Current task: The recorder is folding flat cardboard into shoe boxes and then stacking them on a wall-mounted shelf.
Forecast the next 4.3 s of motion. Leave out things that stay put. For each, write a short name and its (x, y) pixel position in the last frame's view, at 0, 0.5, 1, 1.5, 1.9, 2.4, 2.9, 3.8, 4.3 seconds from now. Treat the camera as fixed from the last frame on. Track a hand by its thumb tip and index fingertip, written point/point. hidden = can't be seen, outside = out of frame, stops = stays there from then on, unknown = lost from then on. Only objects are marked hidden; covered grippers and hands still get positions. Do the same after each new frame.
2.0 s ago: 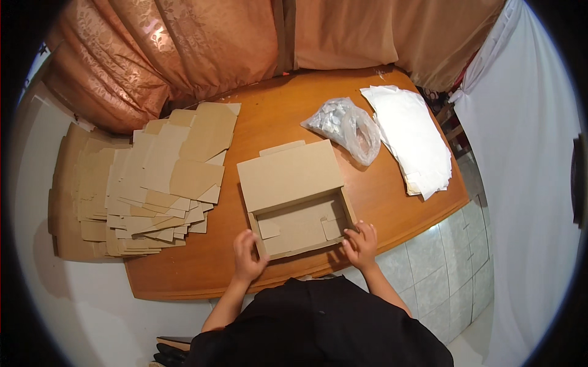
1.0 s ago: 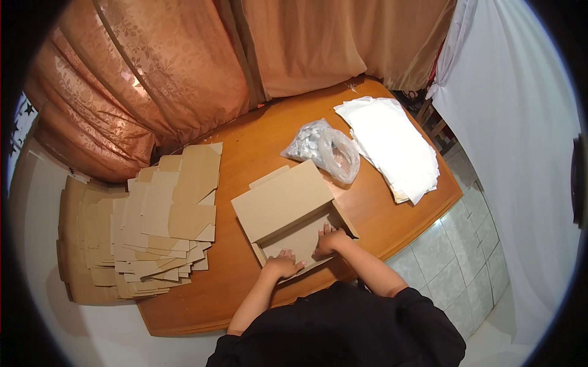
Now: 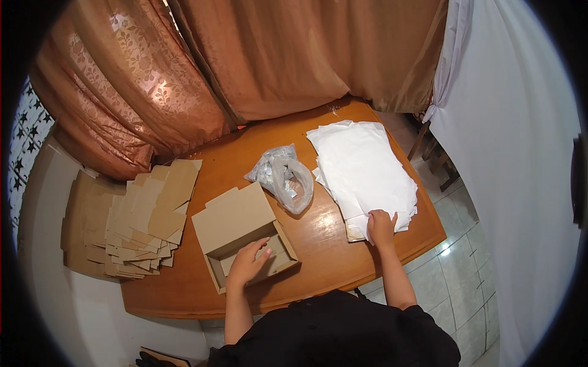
white tissue paper sheet: (366, 176) (343, 214) (319, 233) (217, 250) (241, 256) (249, 246) (253, 249) (244, 257) (249, 263)
left hand: (270, 252)/(267, 240) (327, 246)/(335, 230) (257, 249)/(256, 244) (177, 278)/(176, 276) (200, 245)/(197, 247) (219, 235)/(208, 230) (269, 260)/(278, 248) (249, 284)/(254, 267) (256, 290)/(253, 277)
right hand: (371, 217)/(371, 216) (353, 257)/(350, 256) (379, 252)/(403, 198) (273, 257)/(277, 260) (275, 244)/(284, 243) (282, 242)/(288, 232) (309, 238)/(312, 228) (303, 236)/(303, 227) (273, 271)/(270, 255)

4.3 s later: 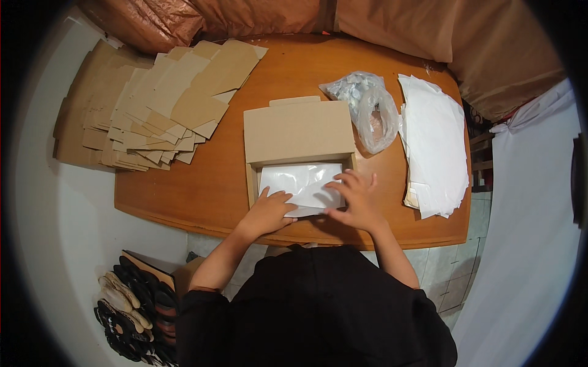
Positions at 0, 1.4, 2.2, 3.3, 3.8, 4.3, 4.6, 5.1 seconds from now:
brown cardboard shoe box: (300, 165) (300, 165) (300, 162) (310, 185) (308, 180) (308, 175) stops
small silica gel packet: hidden (374, 123) (293, 199) hidden hidden hidden hidden hidden
left hand: (295, 221)/(295, 203) (299, 194)/(297, 190) (287, 187)/(292, 176) (292, 212)/(291, 207) (293, 215)/(287, 208) (284, 199)/(274, 188) stops
right hand: (330, 208)/(333, 188) (370, 131)/(376, 127) (330, 167)/(337, 151) (338, 192)/(386, 158) (333, 200)/(350, 178) (340, 196)/(347, 181) (338, 197)/(349, 179) (354, 186)/(360, 167)

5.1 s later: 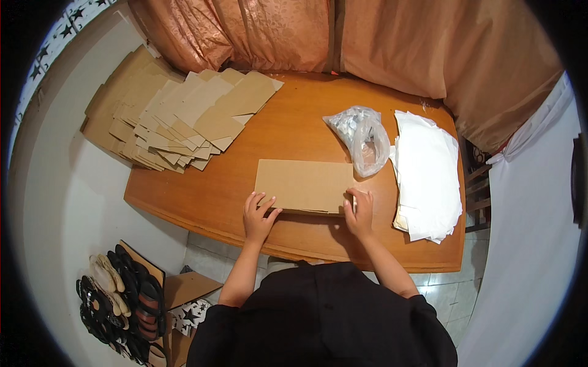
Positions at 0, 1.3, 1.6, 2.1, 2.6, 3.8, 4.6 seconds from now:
brown cardboard shoe box: (304, 187) (214, 317) outside hidden hidden hidden hidden
left hand: (279, 210)/(273, 200) (231, 352)/(206, 333) outside unknown
right hand: (343, 204)/(350, 188) (271, 341)/(256, 304) outside unknown

